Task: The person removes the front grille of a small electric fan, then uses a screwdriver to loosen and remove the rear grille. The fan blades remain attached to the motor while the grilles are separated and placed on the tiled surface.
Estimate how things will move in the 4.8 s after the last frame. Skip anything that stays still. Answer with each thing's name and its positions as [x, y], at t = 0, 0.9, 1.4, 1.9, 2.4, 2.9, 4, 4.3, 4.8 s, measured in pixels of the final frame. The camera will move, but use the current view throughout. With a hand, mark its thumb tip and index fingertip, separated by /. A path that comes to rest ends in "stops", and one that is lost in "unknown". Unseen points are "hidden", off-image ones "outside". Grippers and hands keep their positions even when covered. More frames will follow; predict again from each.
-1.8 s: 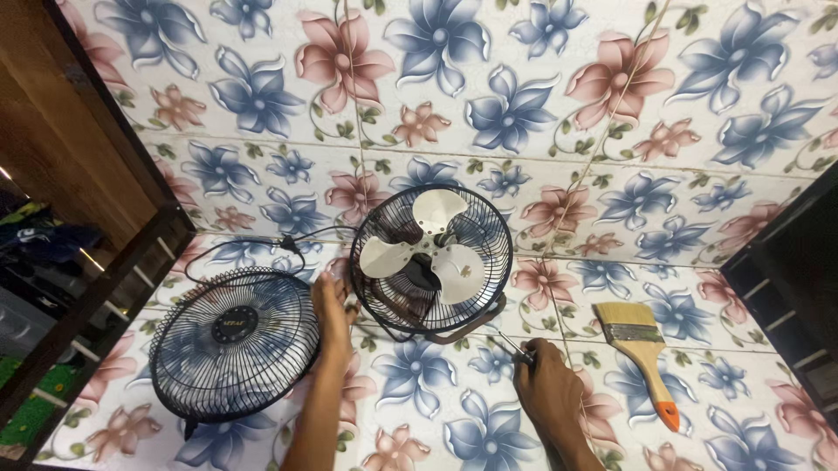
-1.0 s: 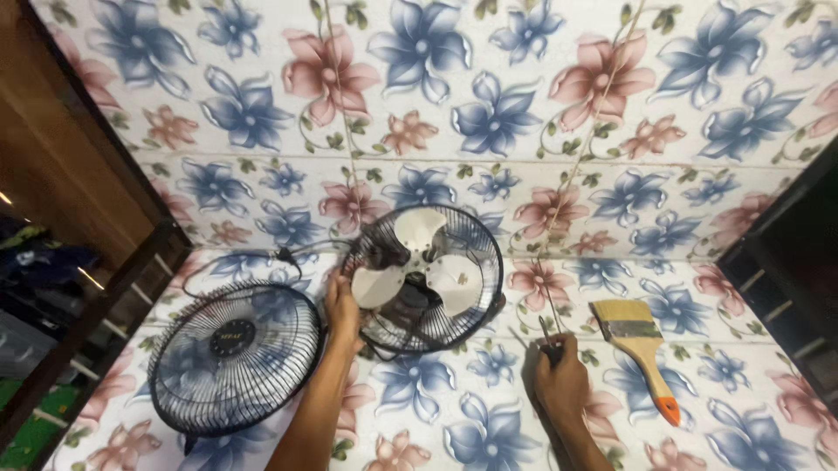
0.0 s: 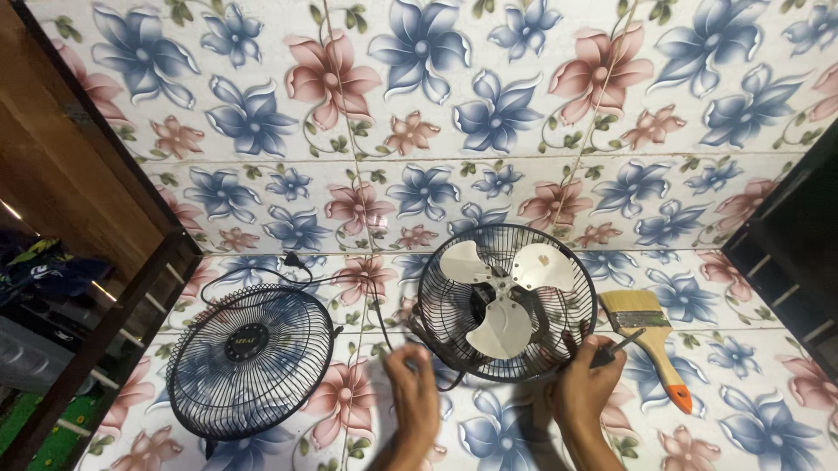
small black fan with white blades and rear grille: [505, 302] [441, 305] [426, 295] [440, 275] [443, 276] [446, 276] [459, 272] stops
black-handled screwdriver: [614, 349] [538, 265] [540, 267] [550, 339] [547, 337] [521, 350] [536, 332] [537, 336] [567, 333]
left hand: [427, 354]/[415, 345] [421, 391]/[416, 383] [452, 374]/[439, 354] [498, 344]/[484, 323] [494, 352]/[485, 329] [507, 346]/[496, 327] [515, 322]/[516, 300] [515, 312]/[512, 300] [519, 315]/[515, 301]
right hand: [593, 338]/[594, 342] [520, 261]/[514, 264] [528, 259]/[524, 262] [545, 341]/[549, 332] [541, 337]/[546, 331] [506, 344]/[502, 344] [529, 326]/[531, 323] [528, 327]/[528, 327] [546, 324]/[545, 322]

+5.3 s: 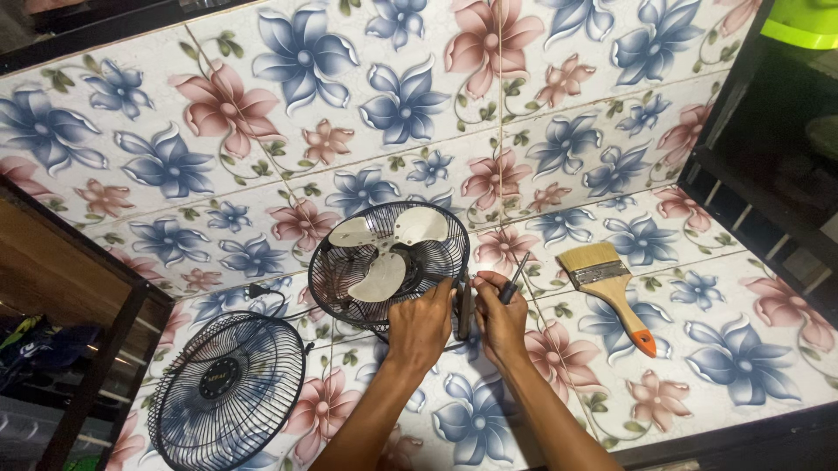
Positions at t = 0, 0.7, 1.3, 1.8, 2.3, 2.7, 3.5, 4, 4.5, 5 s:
black-handled screwdriver: [513, 283] [493, 284] [488, 290] [487, 289] [494, 285] [486, 284] [480, 291] [487, 291] [488, 291] [481, 285]
left hand: [452, 293]/[448, 282] [450, 295]/[446, 283] [443, 304]/[451, 275] [440, 308]/[463, 290] [442, 308]/[462, 292] [442, 313]/[460, 293] [433, 325]/[460, 297] [435, 326]/[451, 302] [446, 312]/[445, 292] [441, 309]/[441, 292]
right hand: [481, 281]/[479, 274] [471, 285]/[464, 290] [472, 290]/[474, 291] [472, 287]/[474, 290] [474, 286]/[473, 288] [469, 285]/[466, 290] [467, 288]/[473, 286] [469, 289]/[473, 300] [470, 288]/[474, 296] [464, 287]/[468, 294]

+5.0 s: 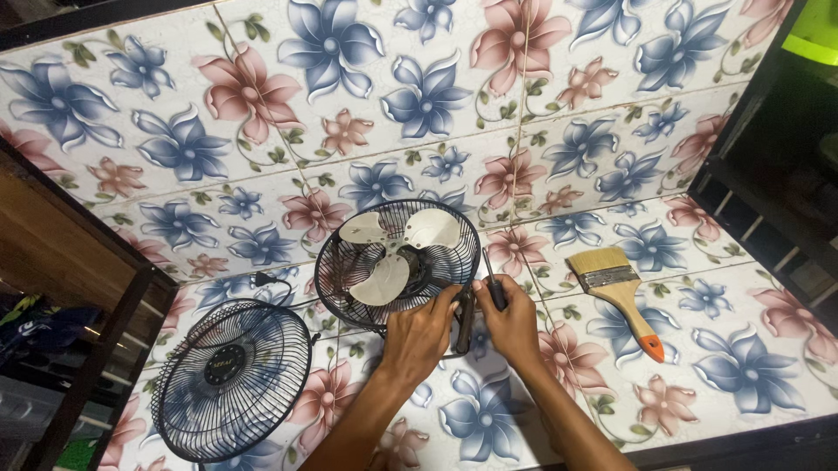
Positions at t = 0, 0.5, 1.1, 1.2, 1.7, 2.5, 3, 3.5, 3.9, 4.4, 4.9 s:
black-handled screwdriver: [494, 284] [494, 286] [499, 289] [499, 291] [502, 288] [507, 310] [504, 308] [506, 316] stops
left hand: [454, 306]/[454, 289] [453, 307]/[453, 289] [454, 311]/[455, 292] [457, 311]/[455, 289] [471, 304]/[465, 292] stops
right hand: [476, 284]/[480, 293] [479, 286]/[474, 299] [481, 290]/[480, 296] [482, 292]/[480, 297] [491, 296]/[482, 295] [505, 323]/[506, 304] [509, 321]/[501, 301] [502, 322]/[504, 316] [502, 323]/[515, 315] [502, 327]/[513, 307] [500, 326]/[511, 308]

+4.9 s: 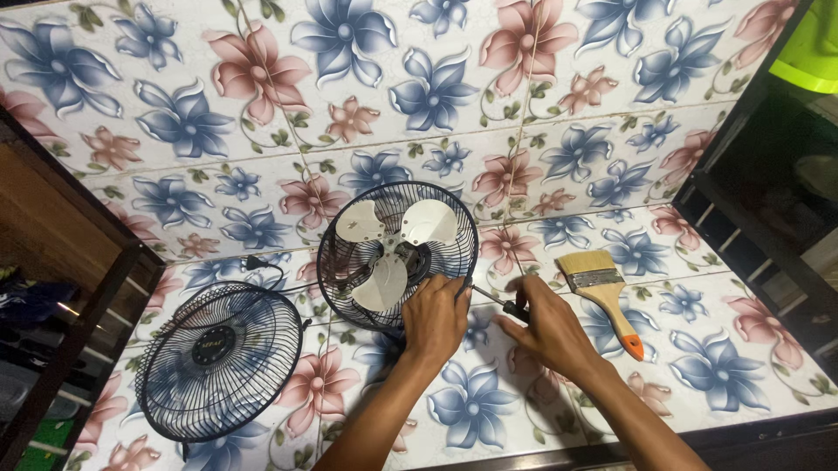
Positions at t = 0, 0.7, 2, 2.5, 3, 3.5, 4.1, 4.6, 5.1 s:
left hand: [468, 291]/[463, 279] [469, 290]/[464, 277] [474, 305]/[459, 284] [471, 307]/[455, 287] [473, 310]/[455, 289] [471, 310]/[456, 292] [466, 311]/[455, 291] stops
right hand: [499, 315]/[510, 298] [506, 307]/[515, 307] [504, 310]/[514, 291] [507, 305]/[514, 296] [502, 309]/[513, 304] [503, 311]/[511, 296] [502, 315]/[516, 299] [507, 299]/[512, 302] [502, 298]/[513, 307]

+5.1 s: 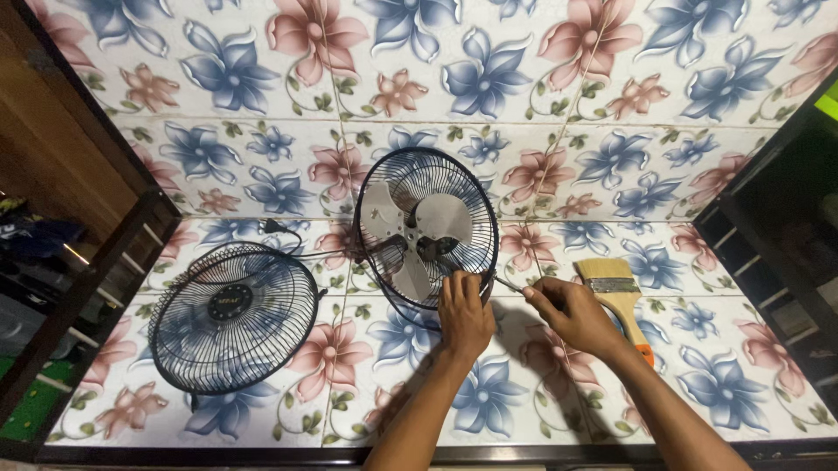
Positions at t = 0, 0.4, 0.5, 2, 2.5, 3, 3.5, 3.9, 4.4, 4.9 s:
black-handled screwdriver: [526, 293] [531, 300] [531, 300] [516, 349] [514, 336] [515, 334] [535, 340] [517, 315] stops
left hand: [485, 304]/[478, 284] [487, 307]/[480, 285] [487, 307]/[480, 284] [491, 286]/[493, 226] [499, 276]/[489, 234] [503, 282]/[489, 255] [488, 298]/[480, 268] [488, 306]/[479, 275] stops
right hand: [527, 296]/[535, 307] [525, 308]/[531, 291] [528, 310]/[537, 296] [510, 352]/[517, 353] [512, 331]/[522, 332] [509, 340]/[520, 334] [527, 346]/[535, 332] [514, 327]/[519, 309] stops

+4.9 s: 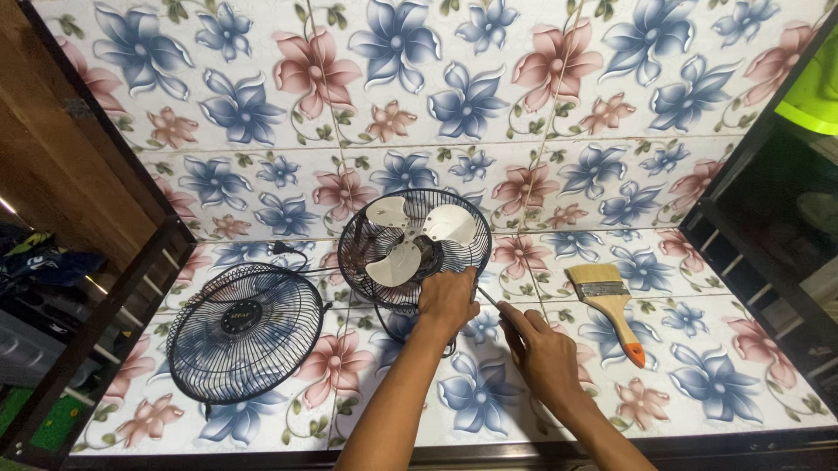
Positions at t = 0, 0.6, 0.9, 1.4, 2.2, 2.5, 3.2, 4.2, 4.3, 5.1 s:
left hand: [477, 307]/[467, 280] [476, 307]/[468, 281] [475, 304]/[468, 277] [476, 305]/[470, 280] [478, 306]/[470, 281] [478, 306]/[470, 277] [480, 307]/[469, 280] [477, 305]/[471, 276] [478, 304]/[475, 267] [475, 300]/[474, 250]
right hand: [504, 327]/[502, 305] [502, 325]/[501, 304] [503, 307]/[498, 316] [507, 319]/[526, 315] [506, 319]/[516, 312] [504, 314]/[515, 318] [511, 317]/[521, 307] [505, 319]/[516, 312] [507, 312]/[515, 317] [507, 316]/[516, 306]

